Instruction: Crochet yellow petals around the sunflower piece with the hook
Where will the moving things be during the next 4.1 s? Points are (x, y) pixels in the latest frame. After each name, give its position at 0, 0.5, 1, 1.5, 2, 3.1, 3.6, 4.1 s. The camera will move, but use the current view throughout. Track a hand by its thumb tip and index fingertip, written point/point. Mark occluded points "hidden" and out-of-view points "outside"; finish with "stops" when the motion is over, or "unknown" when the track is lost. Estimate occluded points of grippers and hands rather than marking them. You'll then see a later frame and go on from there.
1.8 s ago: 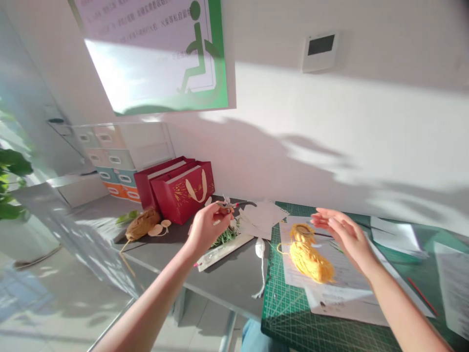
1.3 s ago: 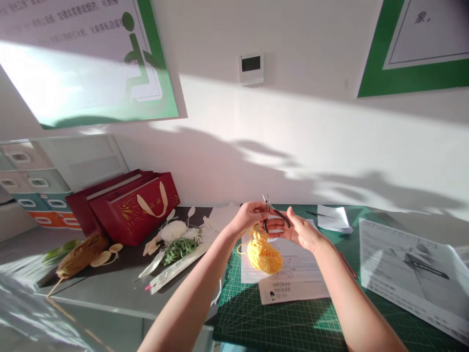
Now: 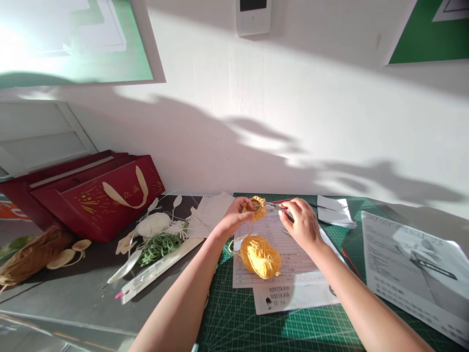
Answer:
small pliers with red and black handles: (281, 208) (279, 213) (280, 213) (274, 217) (273, 218) stops
right hand: (279, 212)/(281, 207) (275, 215)/(277, 213) (274, 214)/(277, 212) (271, 218)/(272, 219) (269, 219)/(272, 221) (268, 220)/(270, 220) (266, 221)/(271, 224) (267, 221)/(271, 220)

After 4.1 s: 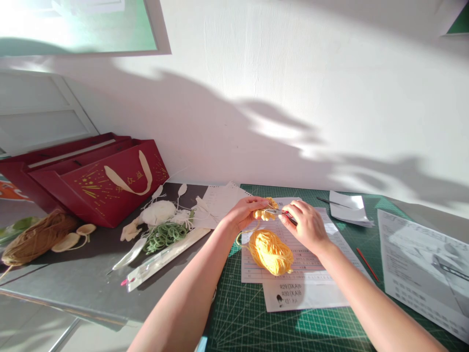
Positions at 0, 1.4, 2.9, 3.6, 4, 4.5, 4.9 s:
yellow crocheted sunflower piece: (266, 208) (262, 202) (261, 201) (262, 203) (264, 207) stops
dark red crochet hook: hidden hidden (279, 205) (280, 212) (288, 228) (288, 231) (287, 233)
left hand: (266, 200)/(269, 201) (263, 193)/(264, 192) (263, 193)/(264, 191) (264, 194)/(265, 195) (268, 199)/(269, 199) stops

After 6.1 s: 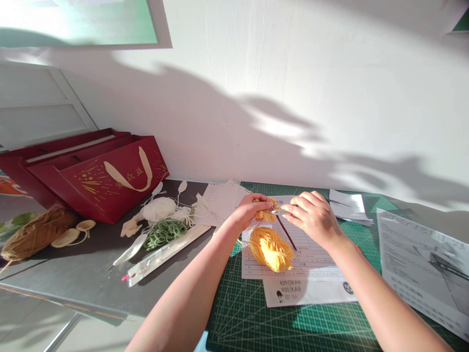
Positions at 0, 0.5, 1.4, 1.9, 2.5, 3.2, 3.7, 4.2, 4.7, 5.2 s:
yellow crocheted sunflower piece: (266, 209) (266, 210) (265, 210) (266, 210) (264, 202) (265, 202) (264, 201) (259, 193) stops
dark red crochet hook: (287, 233) (286, 234) (286, 234) (286, 234) (280, 207) (279, 207) (279, 206) (281, 193) (279, 192) (276, 190)
left hand: (273, 201)/(273, 202) (273, 202)/(274, 203) (272, 201)/(273, 202) (271, 201)/(272, 203) (269, 194)/(270, 194) (268, 194)/(270, 194) (268, 192)/(269, 193) (260, 186)/(260, 185) stops
right hand: (285, 213)/(282, 208) (285, 213)/(283, 208) (284, 214)/(286, 211) (285, 214)/(283, 209) (283, 214)/(283, 211) (281, 212)/(284, 212) (280, 212)/(284, 214) (278, 210)/(281, 213) (276, 211)/(277, 219) (276, 209)/(277, 217)

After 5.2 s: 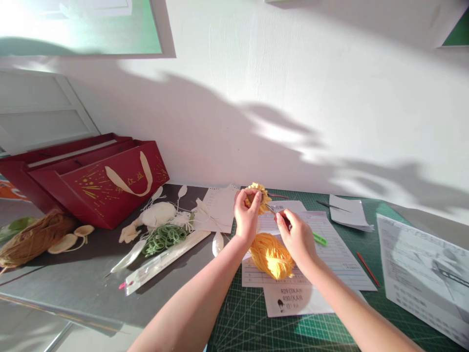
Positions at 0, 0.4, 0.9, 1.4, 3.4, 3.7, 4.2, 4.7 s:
dark red crochet hook: (277, 196) (278, 196) (279, 198) (283, 202) (283, 205) stops
right hand: (277, 215)/(277, 223) (277, 216)/(278, 224) (278, 215)/(280, 221) (280, 215)/(282, 216) (280, 215)/(286, 217) stops

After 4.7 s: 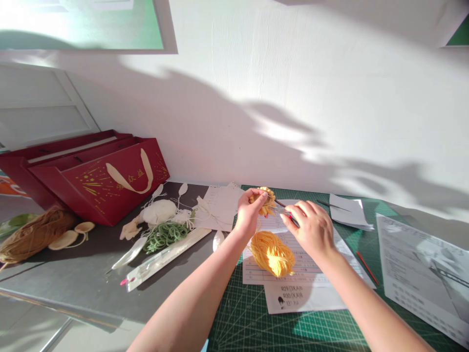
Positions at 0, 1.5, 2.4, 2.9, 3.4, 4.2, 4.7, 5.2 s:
dark red crochet hook: (281, 204) (287, 199) (286, 195) (286, 197) (286, 198) (287, 199) (292, 199) (296, 200)
right hand: (283, 214)/(286, 212) (280, 215)/(281, 214) (282, 213)/(285, 217) (280, 211)/(281, 224) (282, 214)/(283, 217) (282, 211)/(283, 222) (280, 212)/(282, 214) (286, 209)/(287, 213)

